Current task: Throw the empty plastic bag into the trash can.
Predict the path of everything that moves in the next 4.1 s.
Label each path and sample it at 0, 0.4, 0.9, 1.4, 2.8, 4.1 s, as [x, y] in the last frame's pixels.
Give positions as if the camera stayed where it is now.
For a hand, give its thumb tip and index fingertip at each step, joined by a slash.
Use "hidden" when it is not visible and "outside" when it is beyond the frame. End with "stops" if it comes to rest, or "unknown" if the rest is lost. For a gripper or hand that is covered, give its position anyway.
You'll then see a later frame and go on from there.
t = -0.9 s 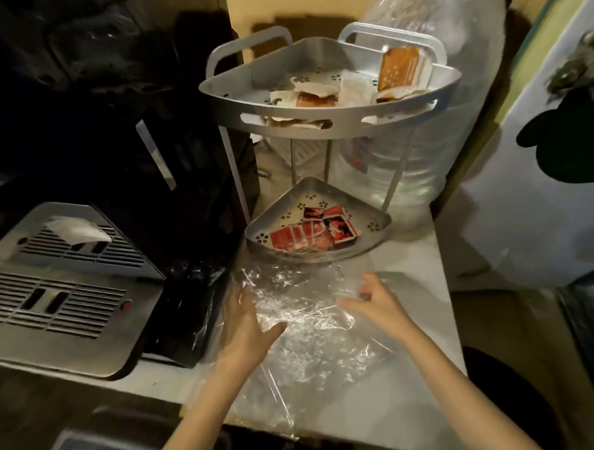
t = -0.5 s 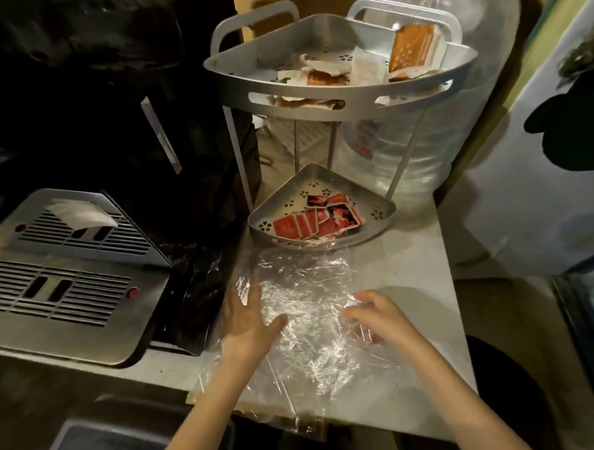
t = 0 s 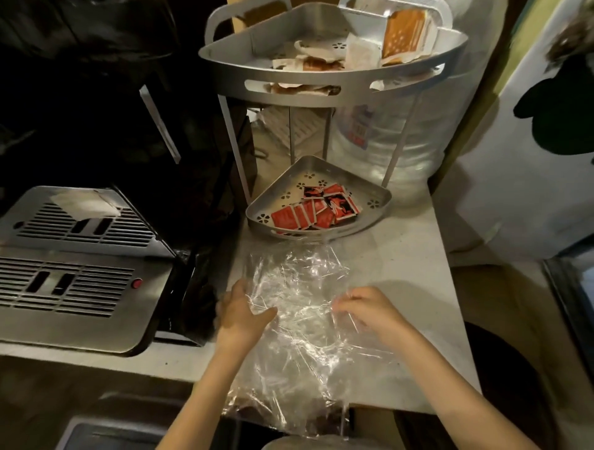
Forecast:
clear plastic bag: [297, 332] [319, 334] [335, 317] [345, 312] outside outside
black trash can swing lid: [125, 439] [125, 439] [125, 439] [125, 439] [125, 439] [146, 448]
left hand: [276, 307]/[245, 277] [297, 304]/[269, 261] [294, 285]/[268, 250] [315, 337]/[307, 289] outside outside
right hand: [333, 309]/[334, 311] [358, 294]/[358, 287] [376, 281]/[369, 267] [383, 295]/[368, 282] outside outside

